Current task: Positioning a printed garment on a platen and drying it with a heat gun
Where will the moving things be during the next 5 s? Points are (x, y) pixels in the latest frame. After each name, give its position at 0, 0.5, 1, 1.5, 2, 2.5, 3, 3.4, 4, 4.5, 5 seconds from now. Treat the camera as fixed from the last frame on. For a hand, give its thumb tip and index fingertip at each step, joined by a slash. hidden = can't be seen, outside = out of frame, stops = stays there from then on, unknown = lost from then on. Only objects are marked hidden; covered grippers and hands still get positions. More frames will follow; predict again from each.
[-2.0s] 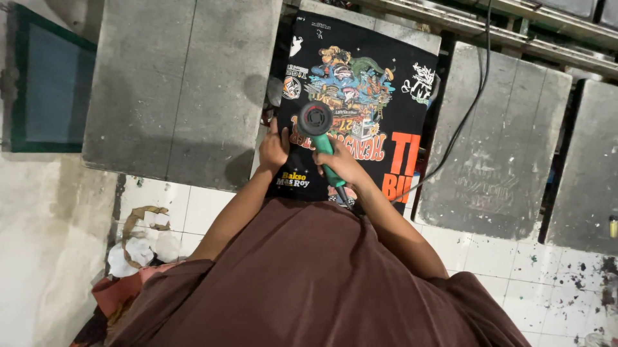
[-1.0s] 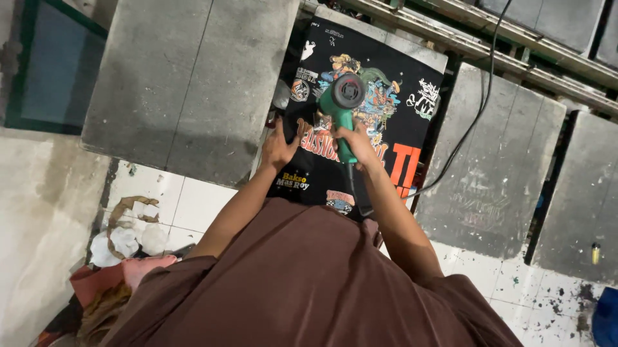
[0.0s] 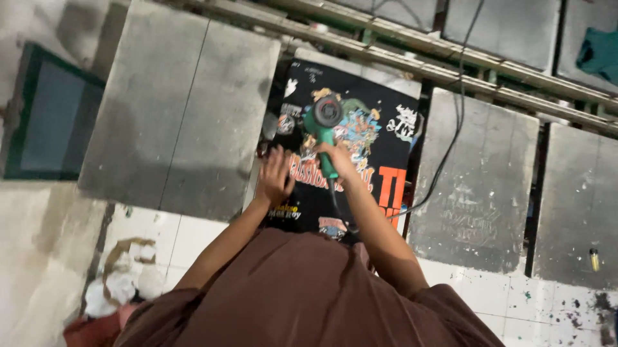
green heat gun: (323, 125) (340, 159) (346, 173) (335, 159) (320, 157) (322, 157) (324, 161) (348, 169) (360, 181) (354, 184) (351, 168)
left hand: (293, 175)/(290, 155) (306, 188)/(305, 165) (306, 188)/(306, 167) (308, 185)/(307, 166) (313, 194)/(301, 156) (315, 192)/(302, 159) (314, 198)/(303, 159) (323, 190)/(317, 165) (323, 189)/(328, 157) (313, 179)/(323, 157) (347, 200)/(334, 198)
right hand: (314, 149)/(317, 145) (331, 186)/(330, 175) (336, 201)/(335, 188) (331, 193)/(340, 169) (320, 190)/(326, 167) (320, 187)/(326, 168) (324, 191)/(332, 172) (337, 197)/(345, 191) (349, 204)/(349, 199) (346, 213)/(353, 201) (342, 208)/(363, 176)

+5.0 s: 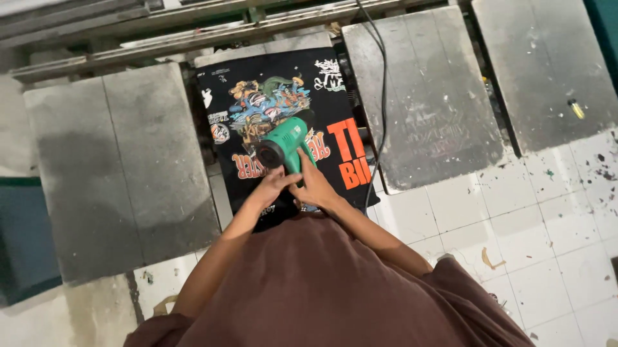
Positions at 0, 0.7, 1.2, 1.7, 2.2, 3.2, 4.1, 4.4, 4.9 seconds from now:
green heat gun: (285, 145) (273, 141) (275, 144) (265, 140) (277, 155) (279, 165) (266, 148) (252, 129) (269, 123)
left hand: (300, 175)/(289, 179) (289, 157)/(281, 150) (292, 159)/(286, 150) (289, 151)/(289, 147) (301, 164)/(302, 158) (303, 172)/(304, 170) (284, 147)/(283, 146) (272, 133)/(259, 125) (228, 145)/(238, 158)
right hand: (290, 185)/(297, 147) (355, 187)/(351, 180) (378, 213)/(374, 206) (371, 228)/(367, 211) (350, 218)/(341, 205) (357, 236)/(352, 225) (334, 167)/(341, 168) (280, 167)/(276, 148) (286, 173)/(278, 155)

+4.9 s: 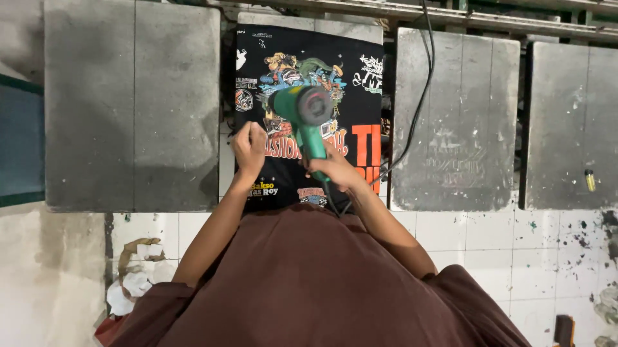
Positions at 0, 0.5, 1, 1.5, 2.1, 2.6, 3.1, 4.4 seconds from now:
green heat gun: (304, 115) (295, 123) (305, 132) (329, 145) (339, 152) (346, 151) (356, 151) (374, 97)
left hand: (256, 124)/(262, 139) (279, 146)/(267, 121) (277, 144)/(269, 118) (281, 146)/(270, 121) (277, 149)/(269, 127) (277, 151)/(271, 127) (284, 155)/(270, 127) (300, 143)/(298, 115)
right hand: (307, 170)/(303, 148) (298, 177)/(296, 150) (303, 185)/(304, 167) (322, 198)/(320, 178) (341, 202)/(345, 172) (343, 201)/(345, 175) (352, 199)/(355, 173) (362, 146)/(362, 132)

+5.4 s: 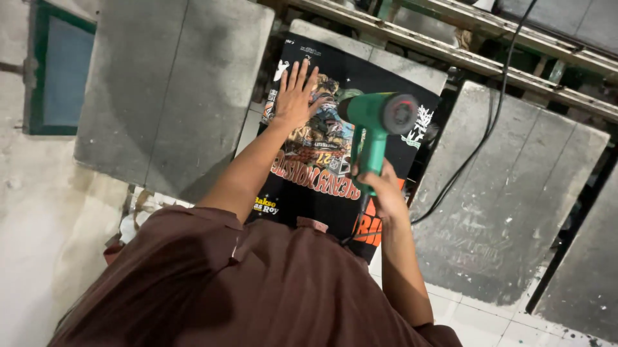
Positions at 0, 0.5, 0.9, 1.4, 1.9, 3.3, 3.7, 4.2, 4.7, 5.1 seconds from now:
green heat gun: (374, 123) (335, 147) (316, 175) (301, 195) (287, 185) (313, 159) (306, 165) (305, 188) (310, 213) (314, 212)
left hand: (325, 98)/(316, 67) (288, 149)/(282, 120) (280, 180)/(268, 153) (265, 186)/(247, 162) (254, 186)/(250, 183) (270, 148)/(278, 122) (257, 157)/(264, 124) (263, 171)/(253, 140) (271, 157)/(256, 143) (264, 157)/(256, 151)
right hand: (358, 179)/(358, 167) (322, 204)/(327, 186) (308, 230)/(311, 209) (297, 247)/(296, 226) (285, 237)/(285, 217) (309, 207)/(308, 195) (299, 215)/(301, 201) (290, 237)/(305, 210) (296, 257)/(299, 248) (301, 262)/(322, 228)

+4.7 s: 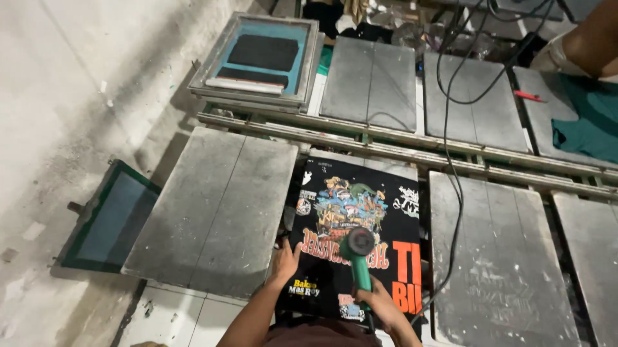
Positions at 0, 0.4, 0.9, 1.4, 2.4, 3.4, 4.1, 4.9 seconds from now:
green heat gun: (358, 252) (359, 256) (371, 252) (365, 247) (380, 247) (373, 249) (395, 248) (401, 261)
left hand: (301, 243)/(286, 236) (297, 242)/(287, 241) (314, 251)/(306, 228) (325, 262)/(325, 233) (329, 256)/(324, 236) (336, 257)/(326, 230) stops
right hand: (355, 297)/(355, 290) (361, 300)/(367, 277) (364, 295)/(365, 276) (358, 291)/(358, 273) (374, 289)/(371, 281) (368, 293)/(368, 272) (389, 288)/(385, 279) (393, 303)/(394, 292)

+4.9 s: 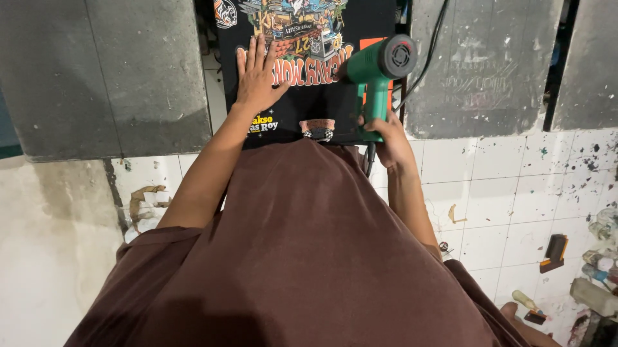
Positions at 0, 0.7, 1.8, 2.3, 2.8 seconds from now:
green heat gun: (378, 71) (339, 63) (401, 62) (363, 81) (436, 59)
left hand: (289, 81)/(273, 42) (285, 84)/(274, 49) (284, 90)/(272, 54) stops
right hand: (366, 127)/(368, 112) (338, 122)/(333, 113) (403, 108)/(392, 91) (352, 118)/(353, 98) (435, 78)/(441, 67)

